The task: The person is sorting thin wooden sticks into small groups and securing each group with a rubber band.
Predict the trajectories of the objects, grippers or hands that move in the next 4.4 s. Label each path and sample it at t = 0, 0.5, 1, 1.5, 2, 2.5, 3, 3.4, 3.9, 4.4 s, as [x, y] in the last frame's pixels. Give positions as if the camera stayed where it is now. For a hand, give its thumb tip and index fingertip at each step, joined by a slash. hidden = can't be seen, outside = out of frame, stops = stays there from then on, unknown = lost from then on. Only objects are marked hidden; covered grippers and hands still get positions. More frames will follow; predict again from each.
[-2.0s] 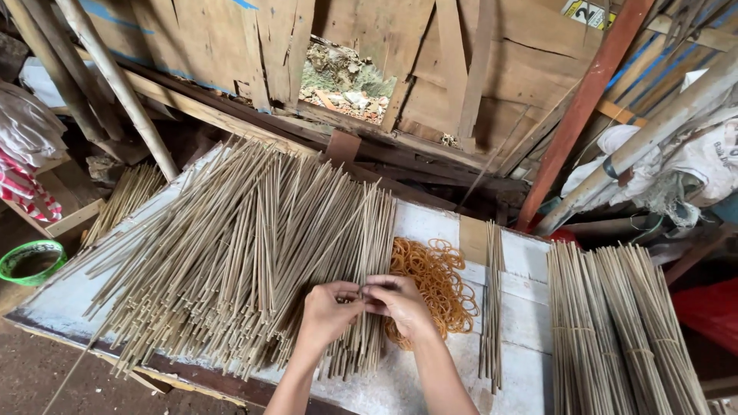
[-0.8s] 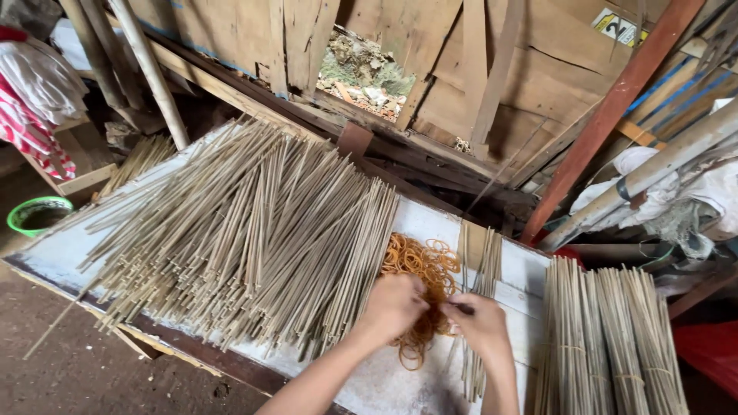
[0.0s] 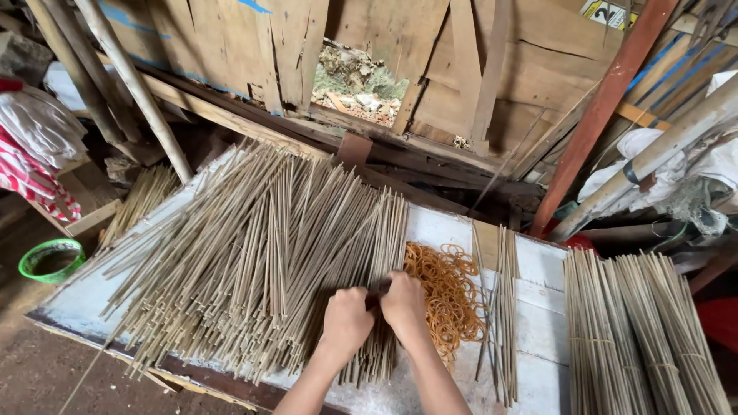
small bunch of thin wooden sticks: hidden hidden hidden hidden [374, 279] [388, 272] [504, 313] hidden hidden hidden
left hand: [360, 308]/[363, 312] [359, 311]/[366, 316] [357, 309]/[358, 311] [363, 312]/[365, 317] [364, 314]/[365, 311] [387, 310]/[393, 300] [502, 347]/[504, 350] [450, 311]/[460, 317] [356, 288]/[361, 282] [372, 283]/[369, 273]
right hand: [390, 290]/[381, 300] [380, 296]/[379, 290] [376, 298]/[378, 292] [378, 298]/[379, 293] [379, 299]/[378, 291] [391, 299]/[385, 293] [504, 338]/[505, 333] [467, 318]/[467, 313] [381, 300]/[376, 302] [375, 299]/[370, 290]

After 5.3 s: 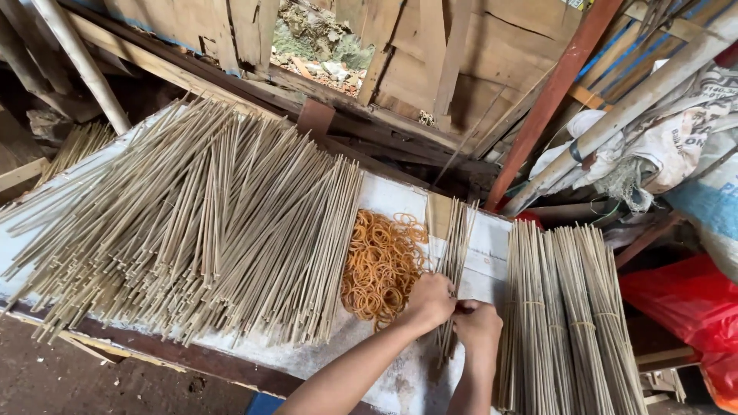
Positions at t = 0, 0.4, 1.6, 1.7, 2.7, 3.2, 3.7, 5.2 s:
small bunch of thin wooden sticks: hidden hidden [325, 252] [324, 248] [444, 252] [454, 283] hidden hidden
left hand: [453, 299]/[456, 302] [393, 265]/[403, 270] [317, 269]/[313, 251] [320, 265]/[316, 248] [422, 292]/[432, 277] [433, 303]/[449, 298] [309, 271]/[310, 262] [313, 264]/[319, 261]
right hand: [457, 313]/[451, 308] [422, 291]/[429, 289] [330, 277]/[327, 269] [324, 275]/[319, 267] [430, 298]/[434, 280] [449, 302]/[453, 294] [329, 276]/[323, 269] [321, 279]/[317, 265]

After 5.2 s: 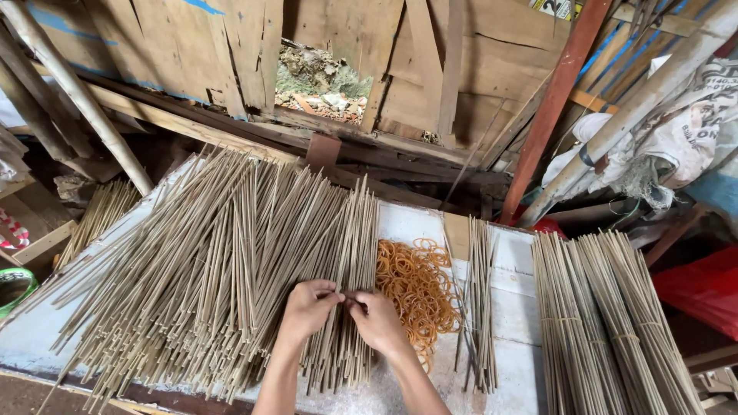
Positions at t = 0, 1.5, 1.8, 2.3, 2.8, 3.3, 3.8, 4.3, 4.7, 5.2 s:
small bunch of thin wooden sticks: hidden hidden hidden [352, 284] [360, 244] [473, 294] hidden hidden hidden hidden
small bunch of thin wooden sticks: hidden hidden hidden hidden hidden hidden hidden hidden [347, 285] [384, 248]
left hand: [341, 295]/[346, 292] [370, 289]/[373, 284] [341, 301]/[338, 294] [347, 305]/[341, 290] [354, 294]/[355, 280] [466, 321]/[471, 313] [370, 296]/[384, 290] [337, 309]/[340, 314] [337, 307]/[338, 298] [393, 296]/[391, 287]
right hand: [350, 309]/[344, 296] [432, 314]/[434, 306] [362, 304]/[357, 299] [359, 307]/[353, 299] [359, 312]/[352, 300] [472, 326]/[470, 320] [427, 313]/[429, 303] [358, 306]/[350, 304] [357, 306]/[349, 298] [388, 320]/[386, 298]

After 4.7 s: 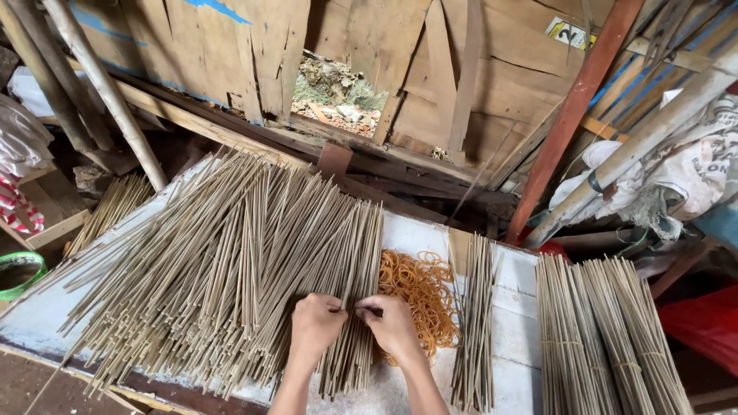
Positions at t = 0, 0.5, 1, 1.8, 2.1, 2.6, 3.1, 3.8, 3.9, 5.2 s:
small bunch of thin wooden sticks: [353, 294] [393, 259] [481, 322] hidden hidden hidden hidden hidden hidden hidden
small bunch of thin wooden sticks: hidden hidden hidden hidden hidden [346, 297] [402, 256] [479, 326] hidden hidden
left hand: [342, 315]/[343, 306] [398, 308]/[396, 299] [479, 356]/[477, 342] [324, 313]/[332, 315] [327, 319]/[331, 321] [328, 321]/[334, 316] [400, 298]/[396, 284] [479, 341]/[478, 334] [461, 331]/[464, 325] [326, 311]/[323, 312]
right hand: [361, 315]/[354, 306] [391, 331]/[390, 309] [474, 369]/[478, 356] [353, 311]/[345, 314] [353, 314]/[347, 304] [352, 316]/[347, 304] [389, 322]/[388, 304] [471, 355]/[477, 347] [458, 344]/[464, 336] [349, 320]/[340, 311]

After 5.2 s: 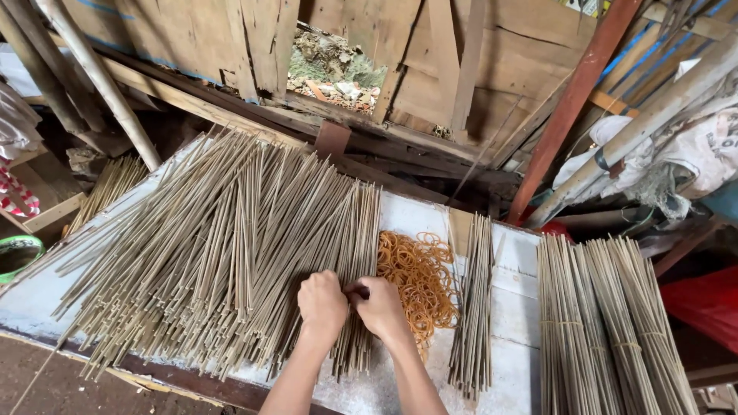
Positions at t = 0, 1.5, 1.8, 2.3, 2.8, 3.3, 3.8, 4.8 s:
small bunch of thin wooden sticks: hidden [360, 260] [430, 257] [480, 301] hidden hidden hidden hidden
small bunch of thin wooden sticks: hidden hidden hidden hidden hidden [356, 280] [358, 273] [479, 280]
left hand: [330, 292]/[328, 292] [354, 266]/[345, 258] [427, 292]/[433, 286] [473, 325]/[481, 322] [341, 286]/[343, 287] [345, 303]/[347, 284] [343, 297]/[346, 284] [476, 313]/[474, 302]
right hand: [353, 300]/[344, 292] [356, 289]/[358, 279] [428, 302]/[429, 288] [482, 324]/[480, 320] [382, 299]/[380, 292] [358, 301]/[359, 285] [361, 299]/[364, 278] [472, 321]/[475, 308]

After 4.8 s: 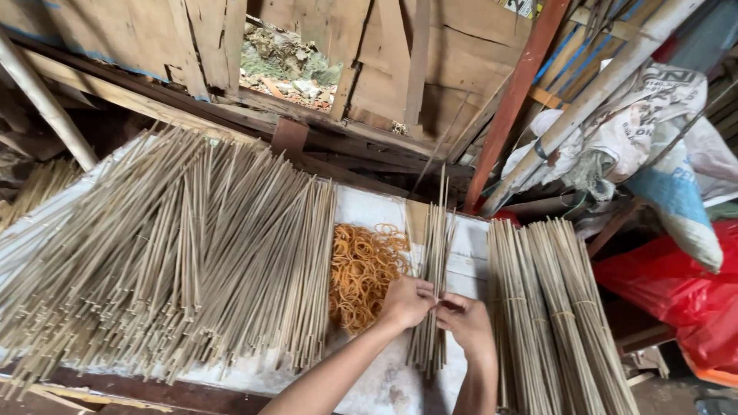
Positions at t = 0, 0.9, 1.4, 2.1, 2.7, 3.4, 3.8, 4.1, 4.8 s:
small bunch of thin wooden sticks: hidden hidden [325, 268] [348, 244] [446, 289] hidden hidden hidden hidden
left hand: [436, 299]/[434, 289] [314, 291]/[309, 282] [313, 288]/[316, 278] [344, 275]/[346, 270] [439, 315]/[444, 302] [320, 281]/[323, 271] [325, 286]/[325, 278] [323, 289]/[327, 280] [327, 297]/[333, 286]
right hand: [433, 307]/[436, 295] [327, 301]/[328, 294] [325, 298]/[329, 279] [341, 302]/[343, 288] [438, 325]/[442, 317] [328, 314]/[330, 312] [333, 315]/[336, 298] [336, 310]/[338, 296] [332, 335]/[335, 324]

